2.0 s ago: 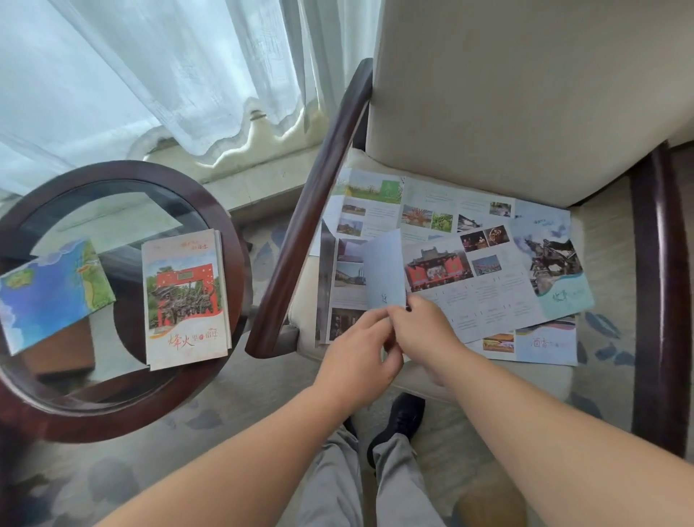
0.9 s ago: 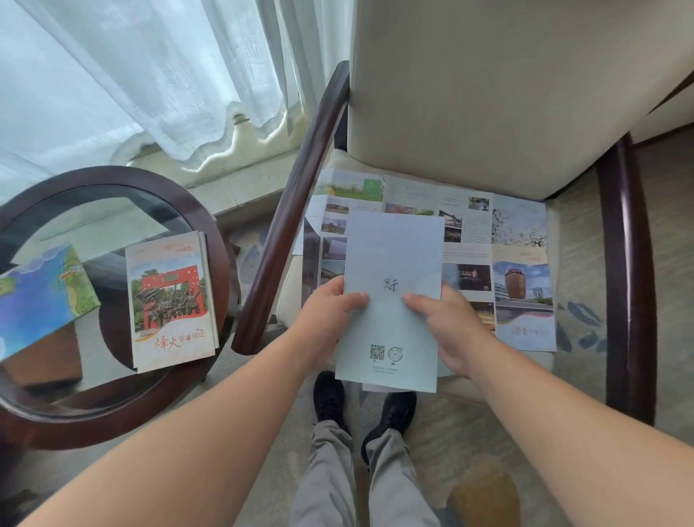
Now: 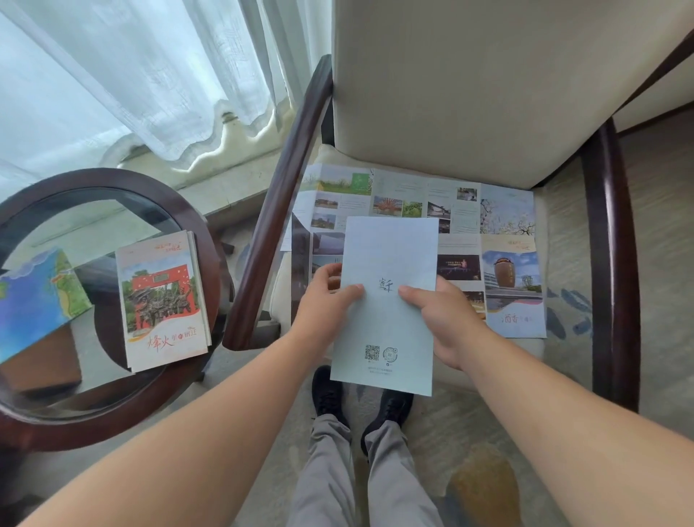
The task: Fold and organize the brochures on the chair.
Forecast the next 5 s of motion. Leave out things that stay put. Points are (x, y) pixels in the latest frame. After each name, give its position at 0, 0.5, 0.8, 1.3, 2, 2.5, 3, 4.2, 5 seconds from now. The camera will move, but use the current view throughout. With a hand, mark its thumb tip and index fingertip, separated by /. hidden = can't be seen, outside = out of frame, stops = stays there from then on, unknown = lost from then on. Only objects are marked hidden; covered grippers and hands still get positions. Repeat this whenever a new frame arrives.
light blue brochure with horse statue cover: (386, 300) (379, 284) (306, 230) (116, 297) (145, 296) (148, 295) (156, 296) stops
left hand: (358, 285)/(349, 268) (351, 272)/(358, 255) (321, 237)/(333, 211) (80, 280)/(81, 275) (127, 292)/(125, 289) (129, 289)/(118, 276) (186, 291)/(159, 259) (187, 351)/(160, 305) (176, 281)/(165, 249)
right hand: (399, 288)/(394, 276) (412, 257)/(402, 257) (292, 207)/(291, 201) (157, 246)/(152, 244) (171, 276)/(181, 259) (172, 277)/(180, 228) (182, 276)/(170, 228) (183, 277)/(171, 228) (158, 250)/(161, 217)

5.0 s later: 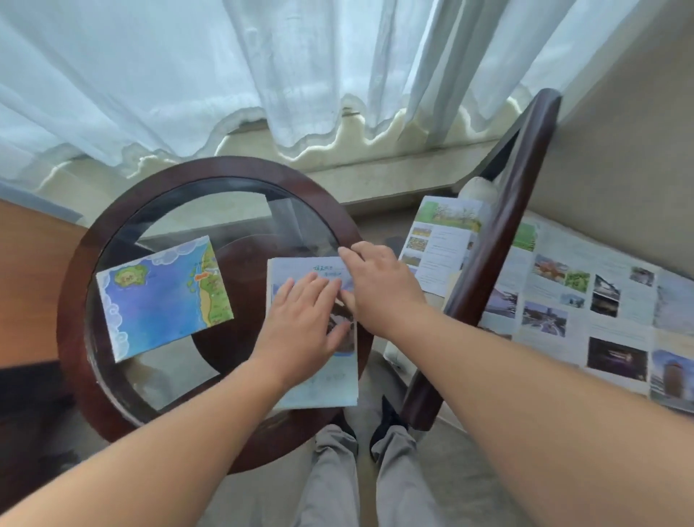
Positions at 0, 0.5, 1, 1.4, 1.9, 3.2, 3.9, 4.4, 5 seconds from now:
pink and beige brochure: (569, 348) (569, 348) (589, 373) (605, 369) (527, 342) outside (356, 377) (318, 339) (314, 329)
left hand: (349, 322)/(335, 277) (554, 320)/(560, 278) (517, 372)/(504, 338) (544, 374)/(537, 330) (560, 316)/(529, 314) outside (316, 359)/(286, 315) (296, 329)/(266, 293) (296, 323)/(257, 286)
right hand: (337, 281)/(341, 241) (573, 305)/(569, 272) (573, 364)/(557, 341) (542, 325)/(529, 337) (603, 330)/(596, 325) outside (420, 365)/(416, 284) (345, 327)/(347, 300) (342, 322)/(348, 276)

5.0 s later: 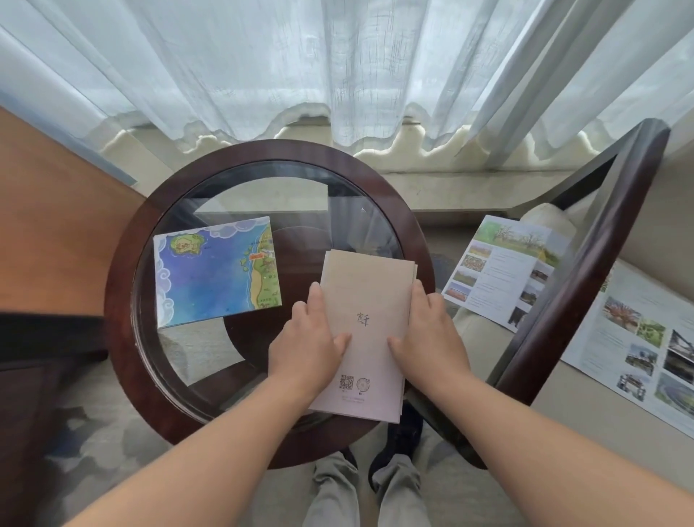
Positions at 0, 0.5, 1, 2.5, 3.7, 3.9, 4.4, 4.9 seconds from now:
green and orange brochure with blossom cover: (623, 335) (623, 335) (623, 335) (623, 335) (623, 335) (623, 335) (578, 336) (586, 356)
left hand: (344, 323)/(310, 277) (352, 314)/(321, 265) (392, 349)/(375, 294) (410, 354)/(391, 273) (643, 362)/(631, 324) (571, 335)/(548, 304) (536, 311)/(502, 278) (544, 324)/(519, 289)
right hand: (396, 331)/(409, 283) (396, 330)/(405, 265) (394, 330)/(403, 262) (395, 330)/(403, 262) (685, 372)/(674, 330) (661, 357)/(646, 324) (625, 357)/(612, 329) (614, 349)/(602, 322)

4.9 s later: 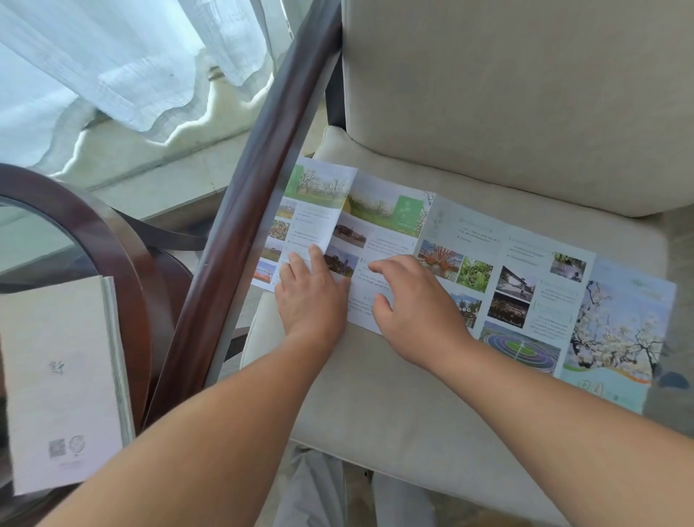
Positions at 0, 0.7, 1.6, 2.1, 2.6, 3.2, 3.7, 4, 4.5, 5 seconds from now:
green and orange brochure with blossom cover: (450, 277) (482, 286) (498, 324) (692, 476) hidden hidden hidden outside outside (38, 401)
left hand: (343, 274)/(307, 244) (428, 334)/(418, 309) (498, 335)/(520, 325) unknown
right hand: (378, 289)/(370, 259) (423, 273)/(409, 256) (599, 393)/(591, 355) unknown

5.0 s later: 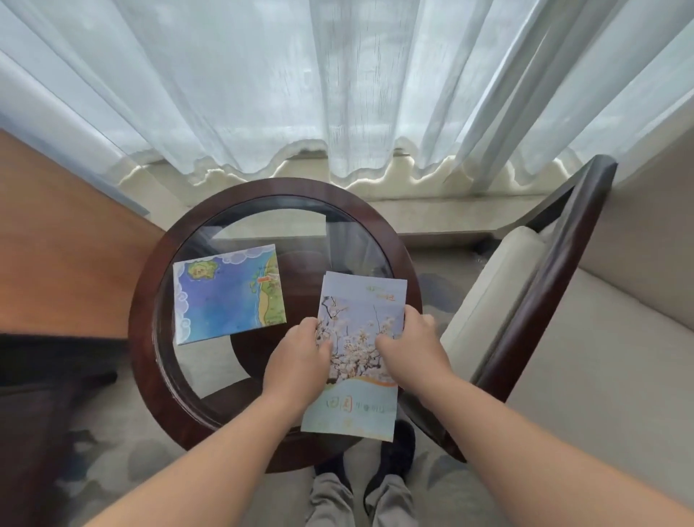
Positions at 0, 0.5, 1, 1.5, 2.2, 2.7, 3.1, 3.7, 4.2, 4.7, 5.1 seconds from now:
left hand: (327, 334)/(323, 331) (334, 328)/(328, 310) (364, 319)/(349, 277) (369, 368)/(349, 315) (401, 414)/(378, 339) (372, 385)/(349, 321) (389, 355)/(365, 294) (387, 319)/(381, 287) outside/(662, 193) outside outside
right hand: (379, 332)/(385, 315) (382, 333)/(399, 310) (379, 343)/(387, 282) (380, 352)/(388, 283) (382, 365)/(389, 283) (382, 367)/(389, 283) (381, 360)/(398, 295) (405, 332)/(425, 270) outside outside outside

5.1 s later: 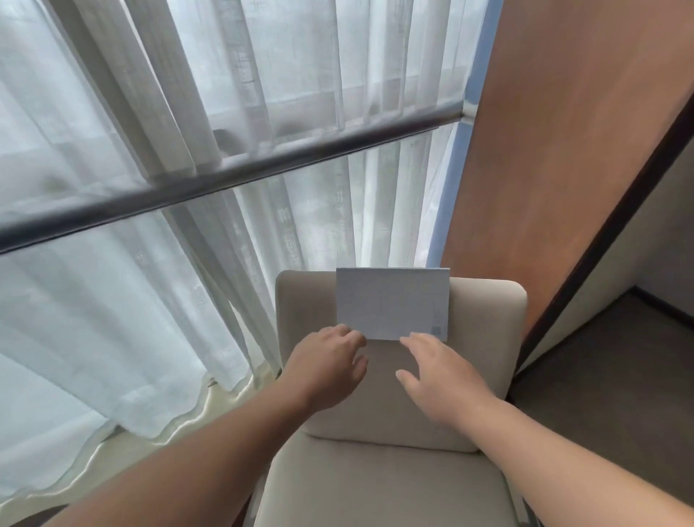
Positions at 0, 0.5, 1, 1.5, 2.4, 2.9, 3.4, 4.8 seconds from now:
white booklet with watercolor cover: (393, 304) (393, 311) (381, 295) (216, 358) outside outside outside outside
left hand: (366, 351)/(364, 338) (402, 276)/(394, 270) (349, 282)/(352, 282) (139, 350)/(136, 348) outside outside outside outside
right hand: (396, 363)/(400, 329) (440, 372)/(443, 338) (431, 299)/(430, 272) (263, 331)/(277, 295) outside outside outside outside

